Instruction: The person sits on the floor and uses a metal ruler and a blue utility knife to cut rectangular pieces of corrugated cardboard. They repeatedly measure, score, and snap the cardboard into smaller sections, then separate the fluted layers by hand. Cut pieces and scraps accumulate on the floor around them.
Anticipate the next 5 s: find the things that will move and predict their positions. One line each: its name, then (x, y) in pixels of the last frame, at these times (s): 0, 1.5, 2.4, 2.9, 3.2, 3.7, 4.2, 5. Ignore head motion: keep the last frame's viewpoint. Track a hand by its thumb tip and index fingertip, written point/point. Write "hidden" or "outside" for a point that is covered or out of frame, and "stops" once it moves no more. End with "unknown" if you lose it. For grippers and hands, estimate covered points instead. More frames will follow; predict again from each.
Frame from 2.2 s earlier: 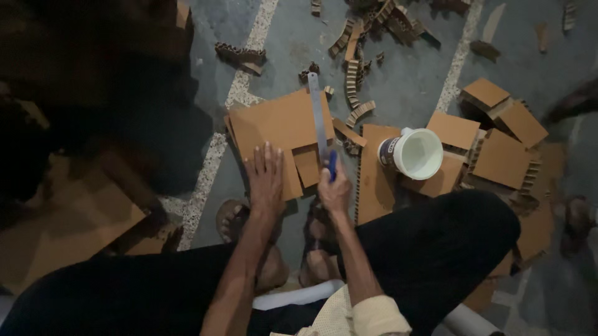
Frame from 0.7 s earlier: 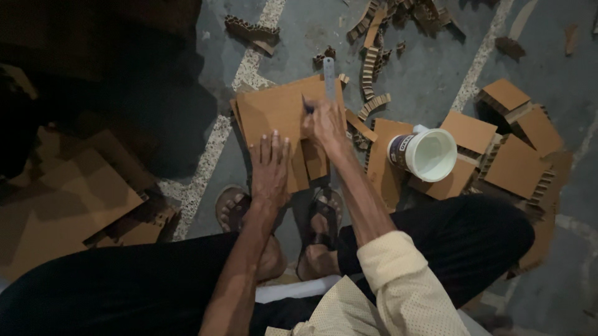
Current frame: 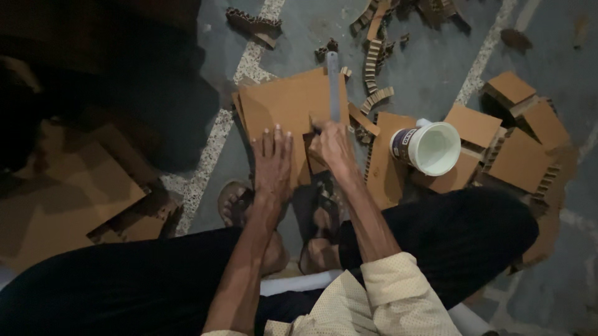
metal ruler: (335, 101) (348, 129) (361, 149) stops
blue utility knife: (317, 129) (353, 170) (350, 159) stops
scored L-shaped cardboard panel: (285, 114) (291, 124) (294, 121) (293, 223) (282, 221) (291, 237) (299, 251) (314, 271)
left hand: (288, 181)/(287, 132) (291, 172)/(246, 141) (281, 169)/(281, 159) (275, 216)/(261, 192) (280, 217)/(264, 192) (297, 233)/(283, 204) (297, 243)/(294, 218) (324, 286)/(315, 268)
right hand: (322, 130)/(314, 125) (334, 168)/(345, 161) (336, 166)/(334, 144) (365, 211)/(355, 181) (331, 199)/(343, 156) (334, 207)/(325, 183) (352, 204)/(320, 206) (322, 262)/(315, 242)

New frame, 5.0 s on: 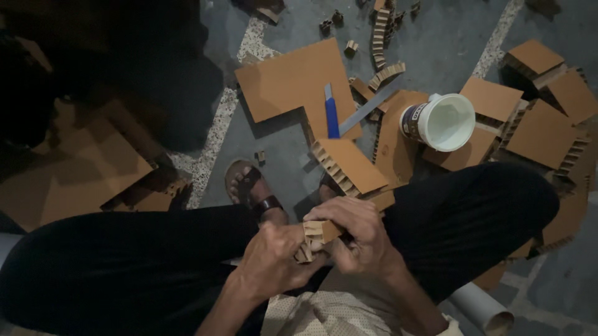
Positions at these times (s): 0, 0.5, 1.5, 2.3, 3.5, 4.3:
scored L-shaped cardboard panel: (313, 245) (311, 241) (311, 236) (307, 237) (311, 235) (304, 234)
short honeycomb cardboard strip: (320, 231) (321, 221) (325, 209) (326, 212) (382, 45) hidden
left hand: (325, 261)/(316, 243) (316, 258)/(314, 240) (322, 250)/(318, 238) (311, 252)/(313, 228) (309, 254)/(310, 229) (296, 251)/(298, 223)
right hand: (320, 234)/(313, 214) (324, 225)/(313, 214) (335, 217)/(327, 209) (335, 228)/(331, 200) (353, 222)/(348, 203) (350, 225)/(353, 200)

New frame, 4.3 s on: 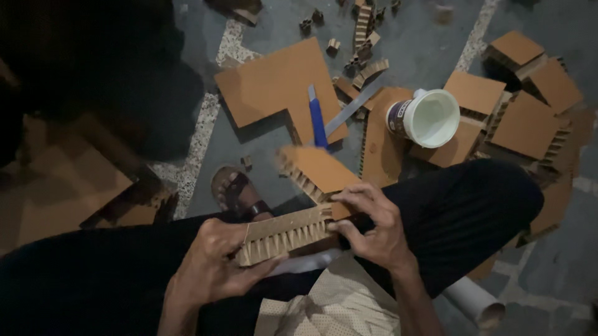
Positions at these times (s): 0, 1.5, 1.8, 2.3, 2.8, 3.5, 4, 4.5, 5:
scored L-shaped cardboard panel: (288, 238) (245, 256) (248, 257) (245, 254) (237, 262) (240, 263) (235, 273) (218, 276) (214, 273)
long honeycomb cardboard strip: (340, 211) (316, 221) (322, 224) (324, 214) (325, 221) (356, 183) (356, 184) (356, 205) (371, 201)
left hand: (279, 258)/(281, 228) (281, 288)/(274, 267) (283, 296)/(286, 280) (286, 291)/(290, 276) (282, 292)/(285, 279) (279, 293)/(291, 279) (280, 295)/(291, 281) (276, 297)/(277, 287) (274, 293)/(271, 279)
right hand: (336, 224)/(337, 199) (321, 225)/(314, 208) (317, 232)/(314, 221) (321, 221)/(318, 204) (327, 234)/(331, 217) (340, 197)/(331, 195) (342, 202)/(334, 196) (340, 236)/(338, 225) (346, 229)/(348, 213)

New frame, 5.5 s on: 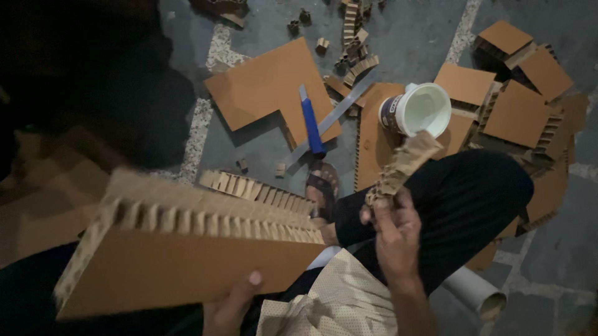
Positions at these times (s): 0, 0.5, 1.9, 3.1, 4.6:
scored L-shaped cardboard panel: (187, 254) (296, 205) (310, 211) (294, 226) (295, 226)
long honeycomb cardboard strip: (402, 168) outside hidden hidden hidden
curved honeycomb cardboard strip: hidden hidden (313, 241) (322, 233) (317, 224)
left hand: (256, 277)/(251, 256) (276, 235)/(272, 225) (307, 258)/(303, 236) (324, 264)/(321, 250) (313, 263)/(314, 245)
right hand: (374, 201)/(369, 189) (330, 207)/(339, 163) (337, 190)/(323, 185) (316, 246)/(310, 221) (329, 233)/(318, 208)

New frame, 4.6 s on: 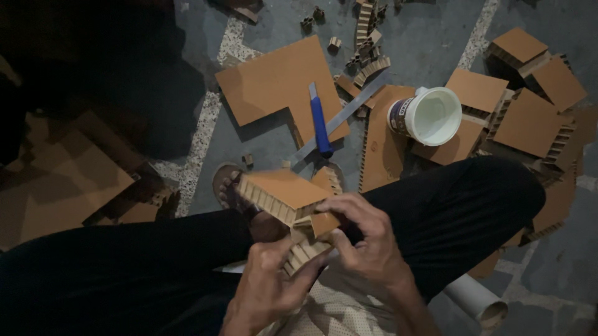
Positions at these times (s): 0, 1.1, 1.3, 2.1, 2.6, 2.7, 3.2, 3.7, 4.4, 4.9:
blue utility knife: (319, 122) (319, 122) (319, 122) (319, 122) (321, 97) (307, 88) (283, 70) (283, 72) (358, 145) (346, 164)
scored L-shaped cardboard panel: (299, 224) (348, 226) (425, 170) (578, 199) stops
plain L-shaped cardboard panel: (280, 84) (280, 84) (280, 84) (280, 84) (285, 74) (283, 71) (278, 63) (277, 65) (289, 72) (296, 78)
curved honeycomb cardboard strip: (320, 224) (404, 31) outside stops
left hand: (319, 260)/(320, 242) (308, 270)/(335, 230) (321, 223)/(313, 177) (273, 141)/(245, 100) (273, 118)/(263, 58) (269, 110)/(266, 53) (270, 121)/(264, 58) (270, 122)/(266, 58) (270, 127)/(266, 63) (273, 122)/(272, 63)
right hand: (335, 231)/(326, 206) (339, 203)/(361, 144) (350, 186)/(369, 138) (411, 172)/(420, 148) (322, 109)/(326, 98) (311, 102)/(311, 89) (289, 86)/(286, 64) (283, 78)/(286, 77) (348, 149)/(360, 147) (337, 154)/(344, 154)

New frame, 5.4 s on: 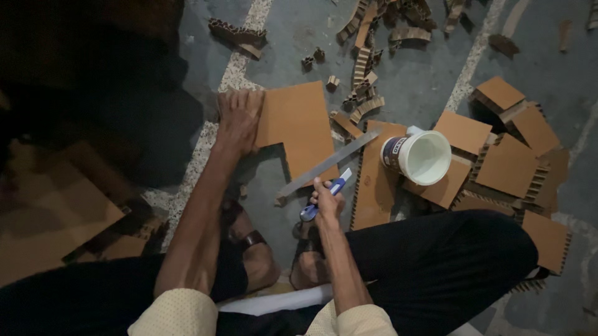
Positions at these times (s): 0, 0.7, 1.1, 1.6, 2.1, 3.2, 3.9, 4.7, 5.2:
metal ruler: (329, 163) (323, 151) (276, 114) (276, 119) (274, 119) (268, 115) (263, 115) stops
blue utility knife: (326, 195) (328, 158) (305, 153) (311, 181) (305, 183) stops
plain L-shaped cardboard panel: (283, 118) (280, 113) (276, 110) (275, 109) (274, 110) (272, 110) stops
left hand: (254, 144)/(260, 90) (267, 153)/(265, 96) (281, 149)/(264, 93) (282, 149)/(262, 91) (281, 152)/(263, 91) stops
right hand: (317, 180)/(324, 183) (305, 164)/(332, 146) (299, 164)/(304, 136) (301, 180)/(304, 172) (295, 182)/(299, 172) (293, 182)/(296, 170) stops

